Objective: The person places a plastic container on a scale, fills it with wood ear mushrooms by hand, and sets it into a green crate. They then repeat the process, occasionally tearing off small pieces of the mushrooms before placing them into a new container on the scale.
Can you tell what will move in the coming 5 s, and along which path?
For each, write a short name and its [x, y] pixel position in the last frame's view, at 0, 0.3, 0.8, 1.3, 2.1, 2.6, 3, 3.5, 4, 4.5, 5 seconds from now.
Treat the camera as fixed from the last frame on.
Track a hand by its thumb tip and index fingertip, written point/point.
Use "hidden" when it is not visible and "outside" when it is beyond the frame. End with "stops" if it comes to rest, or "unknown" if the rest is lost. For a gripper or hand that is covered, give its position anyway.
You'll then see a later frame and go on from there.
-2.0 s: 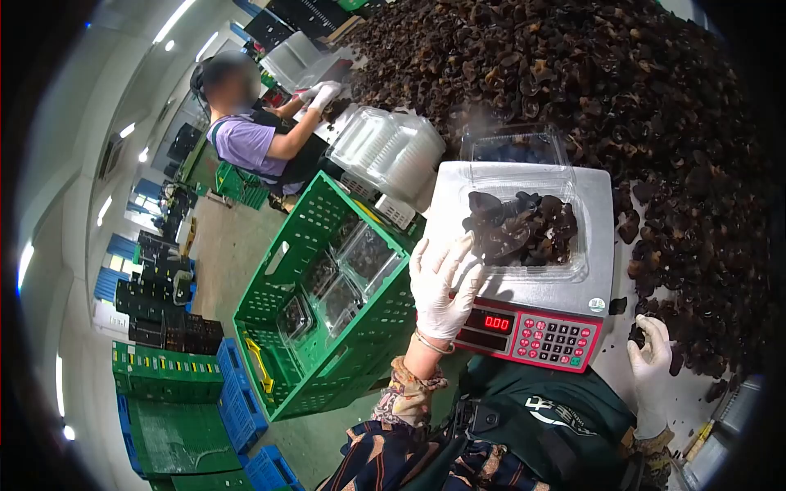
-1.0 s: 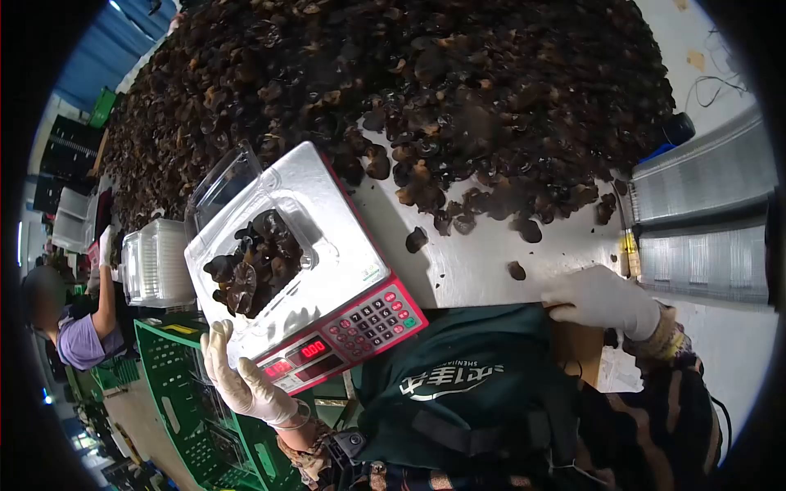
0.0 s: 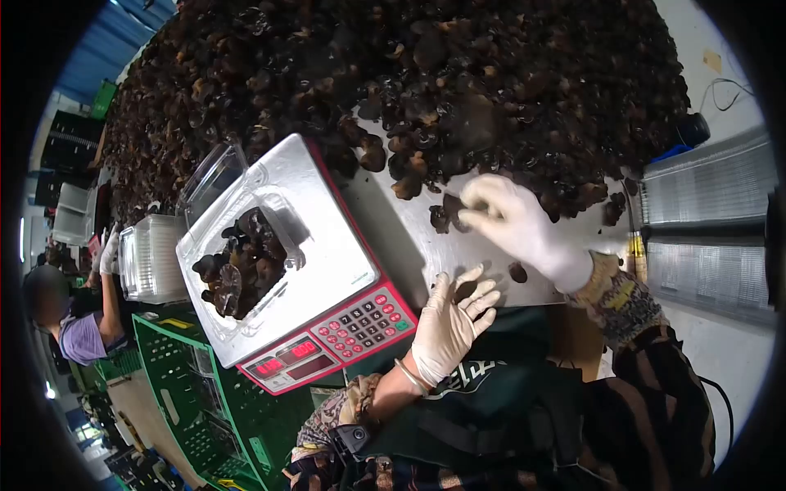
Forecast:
handful of wood ear mushrooms: [464, 291] [468, 310] [469, 318] [466, 315] [478, 311] [213, 281] hidden hidden hidden hidden hidden
handful of wood ear mushrooms: hidden hidden hidden hidden hidden hidden hidden [483, 291] [462, 304] [468, 308] [470, 310]
left hand: [442, 274]/[480, 271] [462, 279]/[484, 285] [474, 289]/[495, 290] [442, 279]/[481, 280] [488, 290]/[499, 276] [215, 274]/[189, 245] [247, 297]/[205, 248] [468, 273]/[492, 275] [465, 281]/[482, 277] [475, 293]/[489, 282] [475, 291]/[492, 284]
right hand: [466, 219]/[468, 206] [468, 237]/[454, 227] [478, 205]/[474, 194] [466, 265]/[459, 252] [496, 270]/[493, 258] [475, 234]/[467, 225] [484, 190]/[472, 170] [502, 275]/[487, 243] [516, 233]/[513, 208] [541, 196]/[534, 195] [482, 243]/[486, 235]

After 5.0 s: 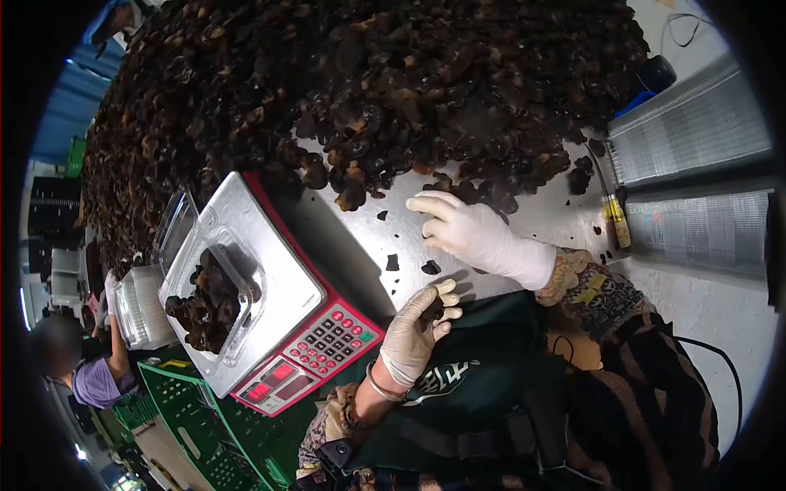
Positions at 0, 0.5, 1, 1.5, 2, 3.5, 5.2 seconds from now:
clear plastic clamshell container: [211, 287] [211, 287] [211, 287] [211, 287] [211, 287] [186, 320] [245, 473]
handful of wood ear mushrooms: [431, 312] [439, 313] [442, 316] [459, 315] [446, 314] hidden hidden
left hand: [431, 292]/[452, 281] [425, 286]/[446, 290] [430, 287]/[457, 286] [453, 301]/[466, 269] [449, 308]/[458, 284] [157, 325]/[145, 302] outside/[262, 490]
right hand: [431, 242]/[434, 232] [441, 176]/[453, 167] [476, 212]/[470, 184] [469, 275]/[459, 255] [498, 238]/[495, 221] [191, 304]/[177, 261] [277, 264]/[278, 253]

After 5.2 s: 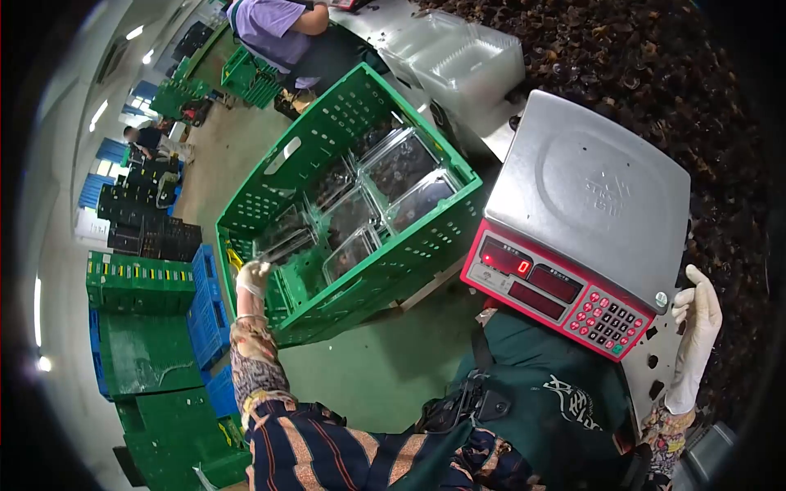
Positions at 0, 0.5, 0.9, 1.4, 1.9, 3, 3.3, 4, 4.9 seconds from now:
clear plastic clamshell container: [285, 239] [299, 254] stops
left hand: [263, 261]/[266, 264] [309, 261]/[312, 274] [341, 246]/[335, 253] [336, 246]/[343, 259] [363, 248]/[350, 230] [398, 266]/[408, 238] [405, 228]/[398, 193] [420, 152]/[396, 134] [467, 84]/[455, 54]
right hand: [700, 283]/[690, 269] [693, 287]/[686, 271] [690, 294]/[684, 276] [689, 296]/[683, 279] [686, 296]/[681, 279] [701, 297]/[699, 277] [706, 300]/[705, 281] [700, 290]/[697, 272] [701, 324]/[700, 302]

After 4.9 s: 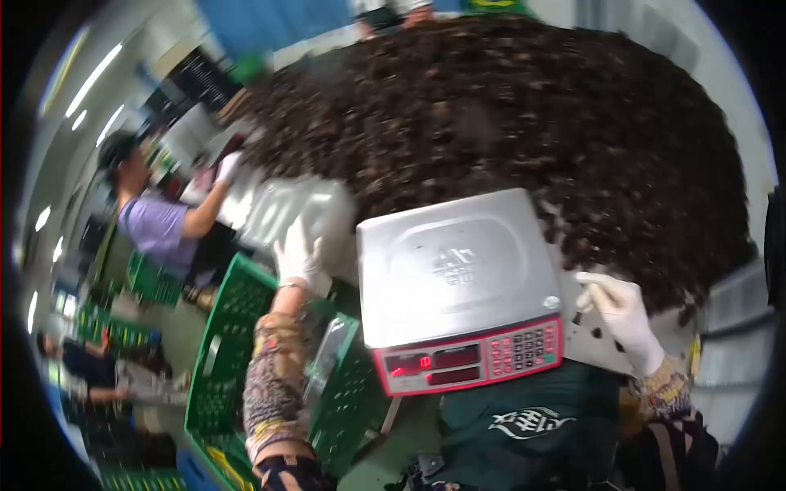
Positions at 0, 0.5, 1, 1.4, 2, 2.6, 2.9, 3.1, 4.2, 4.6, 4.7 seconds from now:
clear plastic clamshell container: hidden [304, 180] [449, 268] [447, 274] stops
left hand: [317, 245]/[299, 224] [316, 224]/[309, 227] [465, 356]/[445, 315] [212, 303]/[200, 286] [110, 346]/[117, 342] [145, 356]/[149, 356] [153, 351]/[157, 360] [163, 349]/[166, 352] [236, 346]/[243, 334] [251, 346]/[253, 327] [281, 347]/[282, 318]
right hand: [596, 290]/[582, 278] [640, 297]/[630, 287] [637, 300]/[629, 291] [644, 307]/[635, 295] [634, 298]/[625, 286] [627, 294]/[617, 285] [626, 295]/[615, 287] [630, 297]/[617, 291] [631, 294]/[617, 289] [624, 295]/[613, 290] [625, 295]/[615, 288]

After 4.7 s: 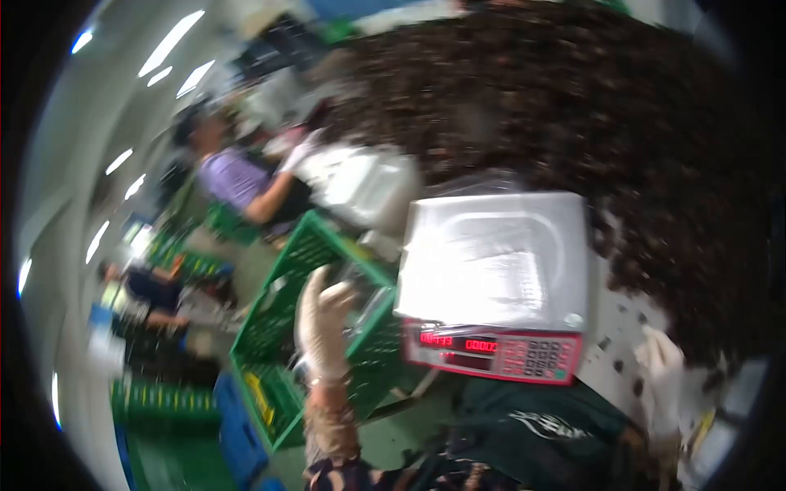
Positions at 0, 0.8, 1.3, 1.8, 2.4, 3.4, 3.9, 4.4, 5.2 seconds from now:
handful of wood ear mushrooms: hidden [712, 251] [663, 330] [607, 396] [601, 404] [601, 394] stops
ragged brown wood ear mushroom: hidden hidden hidden hidden hidden [644, 338] [668, 335] [650, 339] hidden
left hand: [317, 297]/[327, 274] [604, 398]/[618, 390] [617, 363]/[629, 373] [612, 376]/[624, 387] [613, 389]/[625, 389] [610, 379]/[621, 382] stops
right hand: [652, 339]/[646, 328] [703, 247]/[705, 243] [670, 335]/[667, 320] [686, 289]/[691, 279] [692, 270]/[700, 259] [659, 346]/[662, 341] [682, 346]/[676, 345] [662, 351]/[661, 348] [679, 301]/[683, 292]

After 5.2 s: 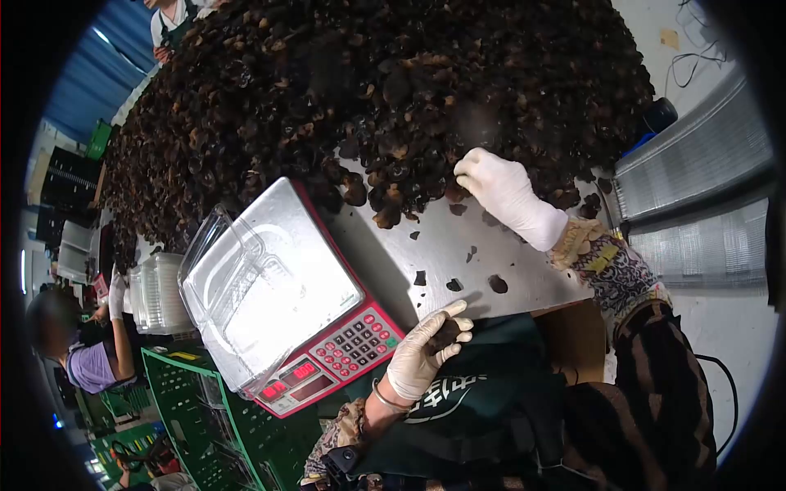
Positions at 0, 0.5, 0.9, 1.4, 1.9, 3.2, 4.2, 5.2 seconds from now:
handful of wood ear mushrooms: [445, 333] [446, 331] [441, 334] [444, 335] [446, 327] [449, 331] [450, 325] [258, 325]
small brown mushroom piece: hidden hidden hidden hidden hidden [473, 201] [495, 213] [530, 230]
left hand: [437, 315]/[459, 308] [437, 312]/[461, 304] [432, 310]/[457, 308] [442, 317]/[461, 303] [419, 297]/[455, 289] [435, 311]/[467, 299] [440, 304]/[463, 295] [244, 326]/[230, 291]
right hand: [463, 181]/[461, 170] [477, 232]/[470, 228] [451, 246]/[457, 245] [473, 176]/[473, 170] [476, 261]/[477, 254] [484, 202]/[488, 201] [501, 210]/[502, 201] [541, 231]/[541, 221]

